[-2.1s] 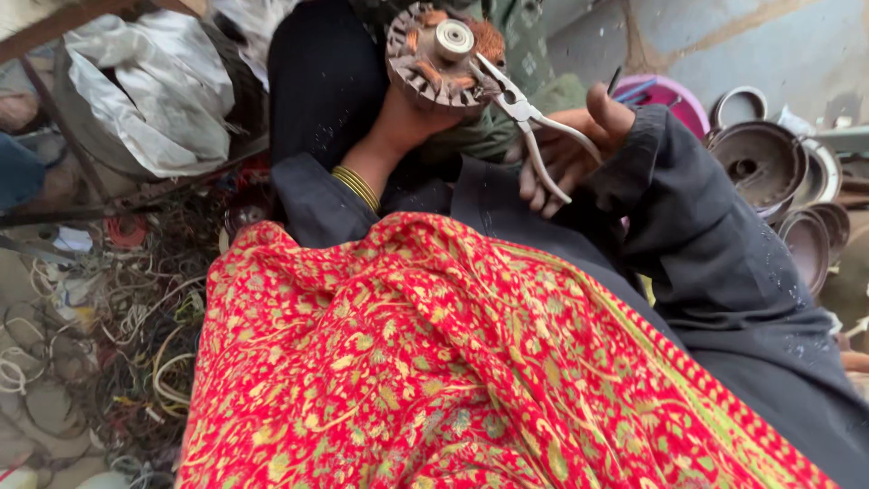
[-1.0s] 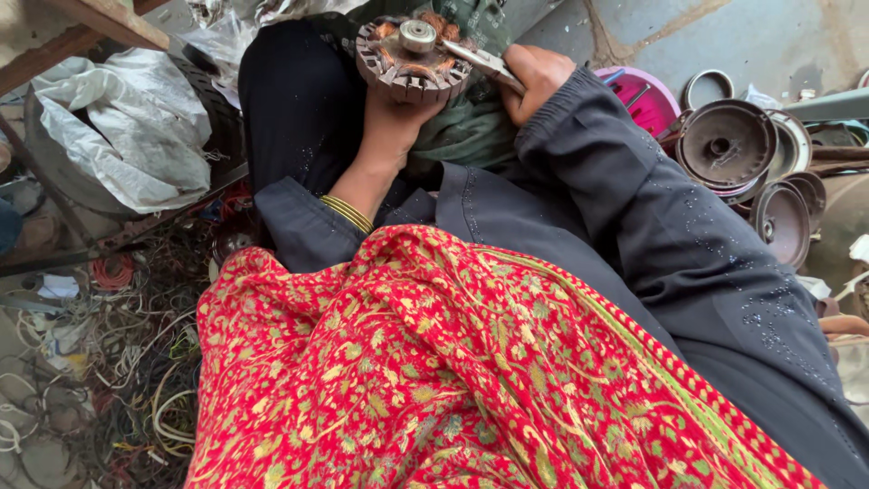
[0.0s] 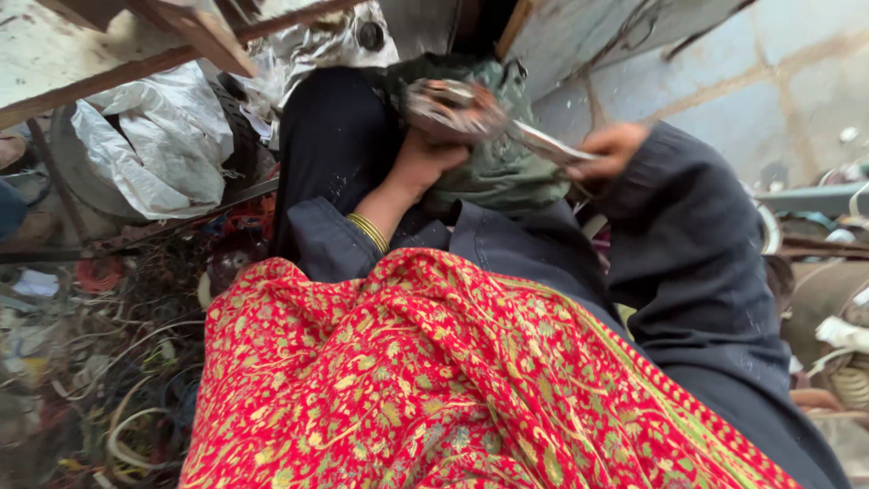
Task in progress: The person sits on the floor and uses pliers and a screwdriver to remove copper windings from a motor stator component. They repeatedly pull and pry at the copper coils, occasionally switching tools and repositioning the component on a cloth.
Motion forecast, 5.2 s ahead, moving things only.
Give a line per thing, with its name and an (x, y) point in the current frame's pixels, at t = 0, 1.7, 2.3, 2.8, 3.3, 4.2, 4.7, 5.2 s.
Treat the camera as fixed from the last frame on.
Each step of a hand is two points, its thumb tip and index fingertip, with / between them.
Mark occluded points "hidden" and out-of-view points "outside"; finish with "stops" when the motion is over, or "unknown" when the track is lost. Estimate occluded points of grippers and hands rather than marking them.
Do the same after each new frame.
round motor stator with copper windings: (454, 109) (425, 81) (429, 82) (444, 96) (428, 93) (423, 85) (424, 85) (406, 69)
silver long-nose pliers: (543, 143) outside stops
long screwdriver with green handle and yellow sleeve: hidden outside outside (682, 10) (598, 171) (575, 154) (571, 171) (485, 161)
green patterned cloth: (496, 156) (496, 156) (496, 156) (496, 156) (496, 156) (496, 156) (496, 156) (477, 128)
left hand: (457, 149)/(453, 112) (443, 113)/(443, 91) (444, 114)/(445, 91) (457, 140)/(448, 91) (437, 133)/(440, 102) (431, 120)/(435, 98) (434, 119)/(438, 100) (408, 94)/(436, 97)
right hand: (573, 172)/(569, 170) outside outside (695, 115)/(705, 78) (676, 230)/(664, 191) (652, 214)/(638, 178) (663, 237)/(643, 193) (566, 193)/(551, 167)

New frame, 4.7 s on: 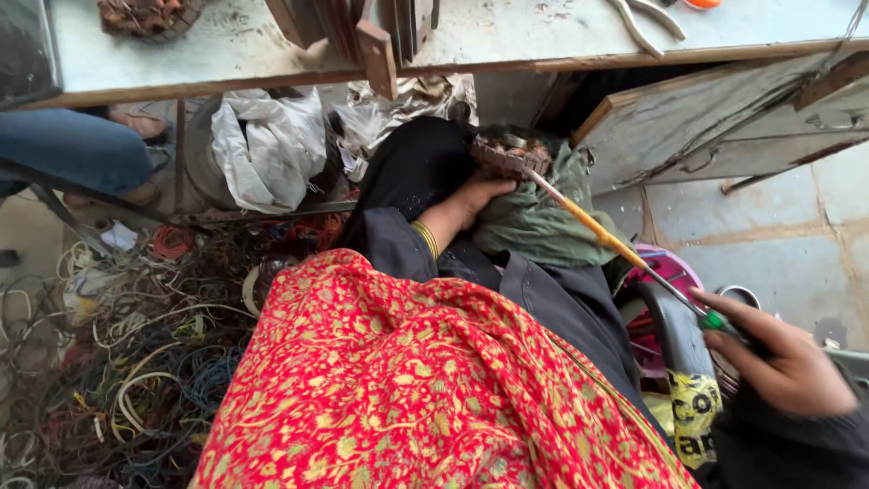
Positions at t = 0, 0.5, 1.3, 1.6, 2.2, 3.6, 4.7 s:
round motor stator with copper windings: (511, 155) (500, 137) (511, 138) (521, 137) (556, 168) (576, 184) (557, 211)
long screwdriver with green handle and yellow sleeve: (633, 257) (551, 229) (534, 237) (541, 240) (624, 159) (649, 143) (593, 158)
green patterned cloth: (543, 215) (555, 197) (558, 193) (560, 202) (528, 209) (520, 204) (500, 221)
left hand: (511, 184)/(519, 170) (495, 158)/(518, 167) (510, 160)/(526, 167) (522, 175)/(529, 160) (532, 201)/(523, 169) (477, 247)/(485, 218) outside
right hand: (713, 342)/(700, 295) (620, 279)/(612, 251) (585, 267)/(588, 247) (597, 281)/(604, 249) (596, 233)/(612, 210) (611, 206)/(601, 209) (597, 221)/(591, 229)

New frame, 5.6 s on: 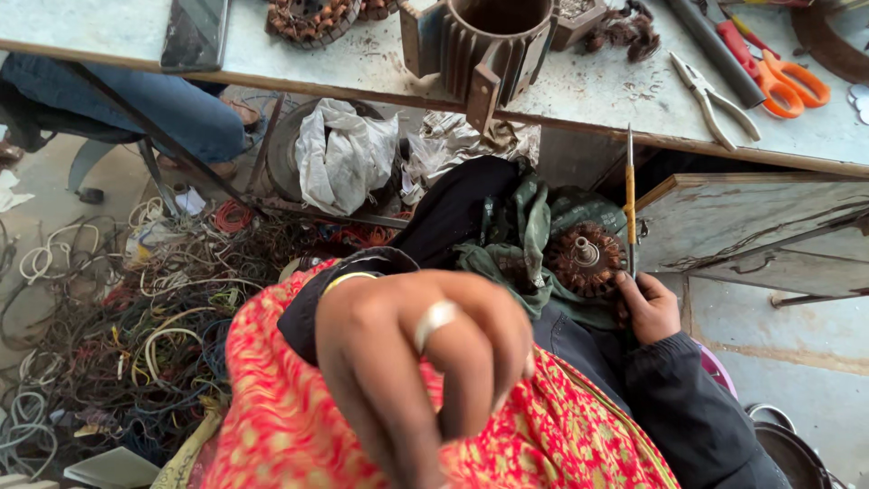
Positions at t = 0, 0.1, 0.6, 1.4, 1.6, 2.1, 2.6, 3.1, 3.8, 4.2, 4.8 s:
round motor stator with copper windings: (585, 258) (587, 257) (582, 263) (599, 258) (585, 258) (585, 263) (590, 258) (588, 255) (610, 263) (595, 261) (593, 257)
long screwdriver with green handle and yellow sleeve: (630, 217) (631, 217) (627, 225) (637, 215) (622, 217) (621, 223) (630, 220) (630, 220) (627, 222) (659, 225) (687, 195)
green patterned cloth: (530, 251) (530, 251) (530, 251) (530, 251) (529, 241) (504, 212) (516, 218) (522, 232) (516, 209) stops
left hand: outside/(418, 475) outside/(447, 481) outside (516, 229)/(519, 220) (497, 186)/(500, 177) (411, 148)/(403, 138) (426, 181)/(418, 144) (470, 279)/(460, 266) (609, 271)/(626, 237) (595, 261)/(608, 242) (597, 257)/(609, 236)
right hand: (622, 276)/(615, 286) (621, 276)/(615, 287) (615, 281)/(610, 291) (627, 280)/(621, 292) (617, 279)/(609, 286) (616, 283)/(611, 292) (622, 278)/(614, 285) (622, 274)/(613, 284) (617, 278)/(616, 279) (642, 287)/(650, 285) (741, 271)/(750, 239)

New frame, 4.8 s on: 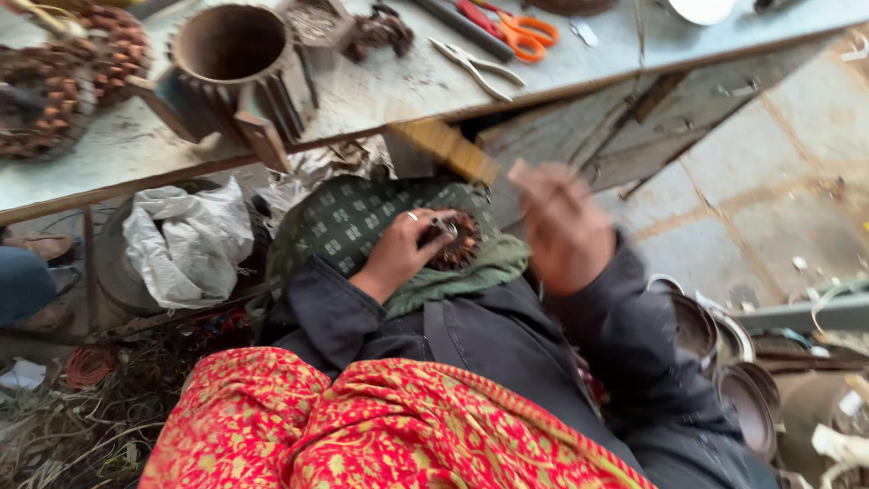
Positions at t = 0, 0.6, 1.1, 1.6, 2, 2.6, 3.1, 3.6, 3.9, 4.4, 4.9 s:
round motor stator with copper windings: (449, 239) (457, 263) (463, 246) (451, 246) (437, 230) (450, 223) (451, 228) (450, 231) (444, 230) stops
long screwdriver with green handle and yellow sleeve: (468, 160) (661, 126) (622, 134) (591, 242) (542, 288) (548, 274) (550, 280) (536, 250) (548, 245) (552, 261) (543, 275)
left hand: (452, 238)/(453, 214) (465, 256)/(464, 238) (475, 262)/(466, 211) (466, 249)/(464, 238) (439, 212)/(441, 203) (473, 199)/(472, 197) (473, 206)/(473, 203) (450, 193)/(462, 202) (450, 204)/(456, 203) (450, 230)/(437, 213) (460, 236)/(469, 217)
right hand: (543, 201)/(530, 175) (682, 204)/(676, 184) (671, 209)/(666, 185) (656, 292)/(646, 259) (601, 316)/(584, 290) (595, 316)/(586, 289) (601, 323)/(593, 299) (584, 292)/(578, 278) (594, 289)/(590, 272) (600, 296)/(585, 271) (594, 304)/(574, 280)

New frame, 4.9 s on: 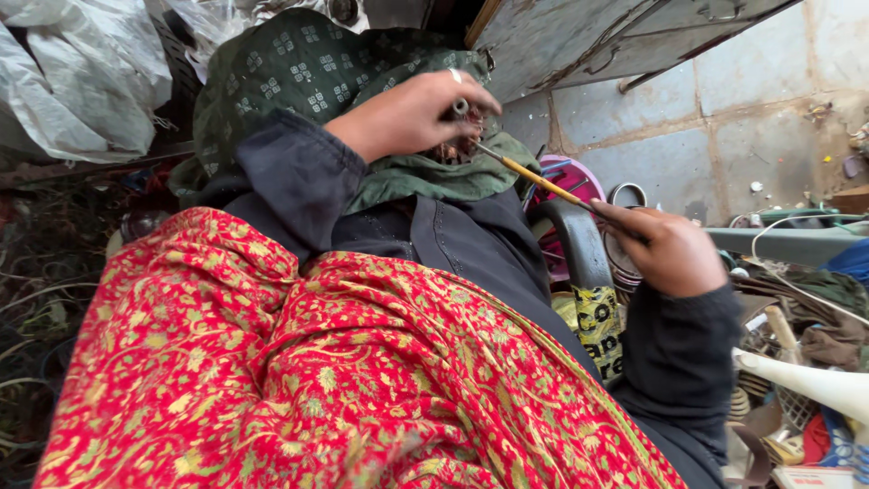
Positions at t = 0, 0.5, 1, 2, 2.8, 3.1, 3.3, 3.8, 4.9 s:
round motor stator with copper windings: (452, 128) (437, 111) (435, 111) (440, 115) (456, 109) (465, 113) (463, 123) (446, 101) (445, 94)
long screwdriver with green handle and yellow sleeve: (559, 192) (536, 161) (550, 165) (580, 148) (564, 154) (576, 143) (576, 149) (551, 161) (546, 152)
left hand: (475, 131)/(491, 106) (439, 68)/(440, 54) (451, 101)/(425, 62) (453, 139)/(437, 101) (472, 118)/(466, 77) (479, 115)/(495, 96) (477, 124)/(500, 99) (459, 86)/(420, 54) (450, 106)/(438, 79)
right hand: (610, 233)/(595, 204) (575, 203)/(571, 179) (590, 210)/(587, 183) (621, 208)/(621, 180) (603, 207)/(603, 181) (612, 203)/(615, 174) (610, 205)/(612, 178) (593, 213)/(594, 187) (589, 204)/(590, 179)

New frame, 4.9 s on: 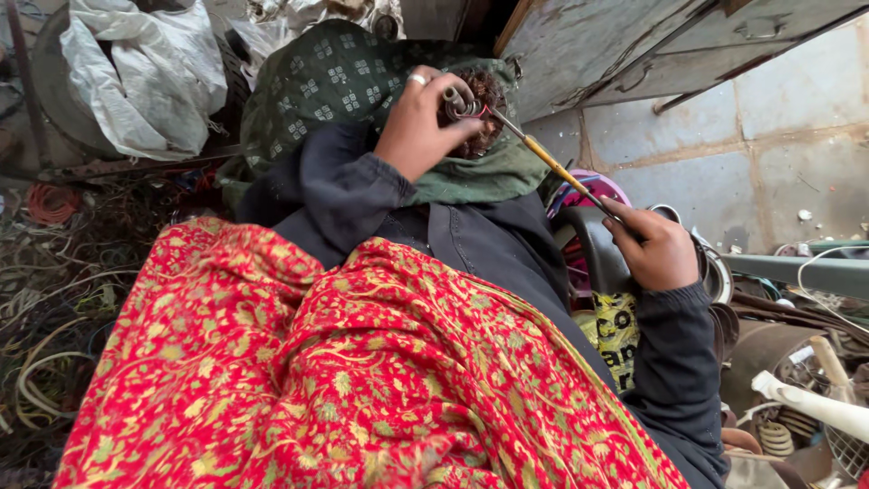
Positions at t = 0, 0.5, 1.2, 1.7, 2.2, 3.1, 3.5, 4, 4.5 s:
round motor stator with copper windings: (468, 114) (477, 110) (477, 136) (472, 134) (466, 134) (473, 116) (470, 121) (469, 131) (468, 134)
long screwdriver with green handle and yellow sleeve: (565, 173) (583, 164) (582, 181) (576, 191) (553, 196) (567, 188) (547, 181) (561, 172) (572, 189)
left hand: (473, 126)/(462, 100) (473, 115)/(474, 74) (516, 69)/(505, 97) (497, 59)/(491, 90) (487, 45)/(478, 87) (497, 39)/(490, 66) (481, 33)/(477, 76) (488, 54)/(483, 86) (512, 69)/(492, 107)
right hand: (607, 225)/(608, 201) (620, 219)/(623, 196) (618, 230)/(620, 205) (621, 237)/(617, 213) (597, 236)/(593, 216) (612, 237)/(611, 212) (593, 227)/(593, 208) (610, 224)/(609, 207) (626, 239)/(622, 216)

